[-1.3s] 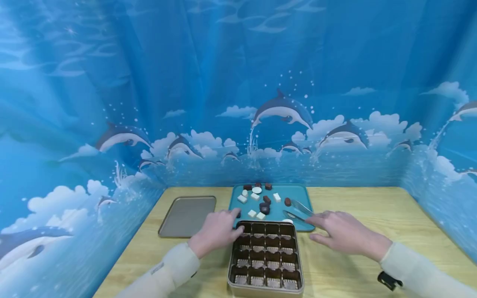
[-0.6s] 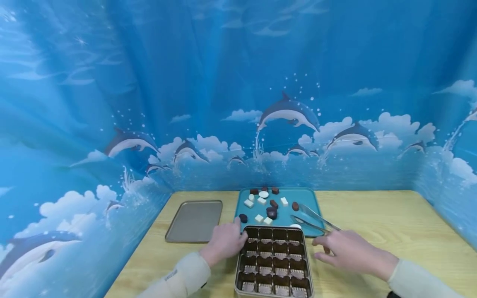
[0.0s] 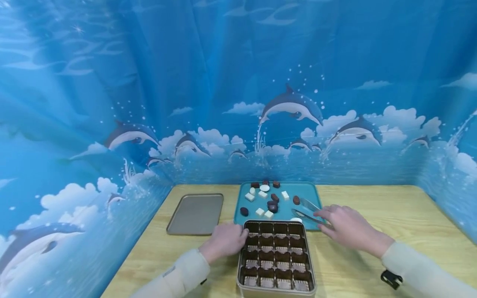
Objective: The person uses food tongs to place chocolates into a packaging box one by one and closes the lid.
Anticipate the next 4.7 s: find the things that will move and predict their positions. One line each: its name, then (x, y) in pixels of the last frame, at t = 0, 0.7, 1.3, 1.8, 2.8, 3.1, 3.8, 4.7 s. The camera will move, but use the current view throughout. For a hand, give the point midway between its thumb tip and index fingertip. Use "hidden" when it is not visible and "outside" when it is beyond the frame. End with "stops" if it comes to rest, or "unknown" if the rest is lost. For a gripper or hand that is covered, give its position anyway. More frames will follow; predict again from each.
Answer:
metal food tongs: (311, 212) (311, 212) (310, 211) (315, 215) (309, 219) (310, 213) (304, 223) (297, 215)
oval white chocolate: (297, 220) (297, 220) (297, 220) (297, 220) (294, 217) (294, 210) (288, 223) (288, 233)
right hand: (316, 223) (316, 215) (319, 216) (322, 217) (317, 220) (319, 215) (316, 225) (306, 217)

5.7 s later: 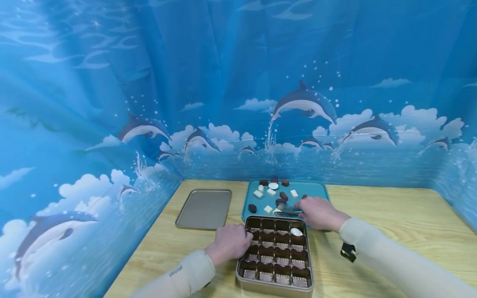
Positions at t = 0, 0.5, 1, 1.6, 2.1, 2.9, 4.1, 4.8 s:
metal food tongs: (291, 212) (292, 205) (288, 212) (288, 212) (290, 209) (296, 219) (277, 206) (279, 205)
rectangular white chocolate: (277, 211) (275, 213) (275, 213) (275, 214) (277, 209) (282, 218) (280, 231) (280, 231)
right hand: (297, 215) (298, 208) (294, 213) (292, 214) (296, 210) (304, 219) (283, 208) (285, 205)

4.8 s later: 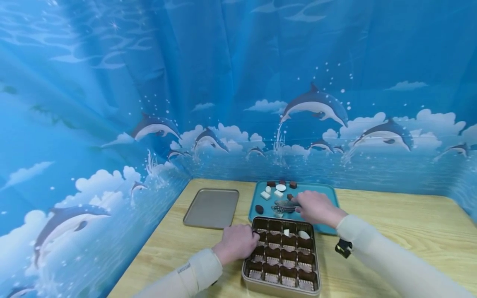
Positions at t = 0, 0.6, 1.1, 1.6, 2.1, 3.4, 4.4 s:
metal food tongs: (286, 207) (287, 211) (286, 211) (290, 208) (289, 222) (310, 196) (309, 194)
rectangular white chocolate: (275, 210) (275, 210) (275, 210) (276, 207) (275, 223) (275, 232) (275, 232)
right hand: (293, 207) (293, 211) (292, 211) (296, 210) (297, 221) (319, 201) (316, 197)

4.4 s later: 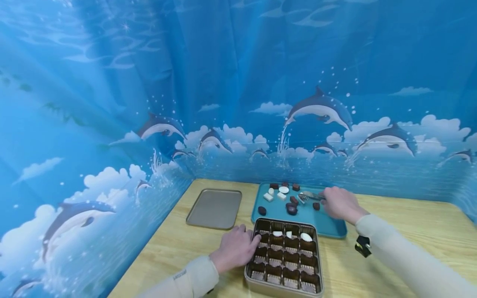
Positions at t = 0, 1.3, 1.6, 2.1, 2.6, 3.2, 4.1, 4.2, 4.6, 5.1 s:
metal food tongs: (312, 196) (285, 211) (305, 204) (329, 204) (327, 208) (326, 208) (324, 237) (324, 234) (316, 215) (302, 209)
rectangular white chocolate: (302, 196) (263, 227) stops
oval brown chocolate: (316, 205) (316, 205) (316, 205) (316, 205) (317, 204) (314, 205) (305, 244) (309, 251) stops
right hand: (319, 200) (292, 212) (312, 207) (336, 208) (336, 213) (335, 212) (333, 240) (332, 237) (325, 218) (311, 212)

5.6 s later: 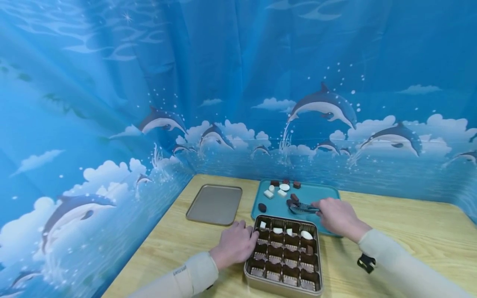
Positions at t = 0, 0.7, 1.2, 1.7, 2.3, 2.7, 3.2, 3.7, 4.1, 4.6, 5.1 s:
metal food tongs: (304, 208) (309, 224) (311, 227) (308, 202) (302, 203) (302, 204) (303, 206) (294, 224) (292, 230) (281, 206) (272, 205)
oval dark chocolate: (293, 209) (293, 222) (290, 246) stops
oval dark chocolate: (289, 203) (289, 203) (289, 203) (289, 203) (289, 203) (292, 204) (289, 203) (278, 223) (275, 242) stops
right hand: (314, 212) (319, 227) (319, 231) (317, 206) (309, 207) (311, 209) (311, 208) (307, 225) (301, 229) (287, 207) (279, 210)

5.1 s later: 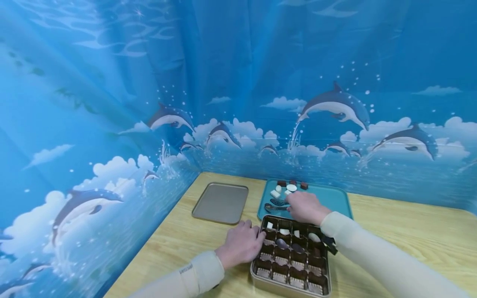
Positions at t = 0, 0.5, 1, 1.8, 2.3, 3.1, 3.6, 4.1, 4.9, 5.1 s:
metal food tongs: (279, 205) (279, 205) (284, 210) (292, 216) (314, 201) (315, 202) (302, 195) (298, 195) (300, 195) (301, 201)
oval dark chocolate: (268, 207) (270, 205) (272, 210) (269, 241) stops
right hand: (287, 211) (286, 209) (292, 210) (301, 217) (321, 203) (322, 205) (309, 199) (303, 198) (306, 197) (308, 202)

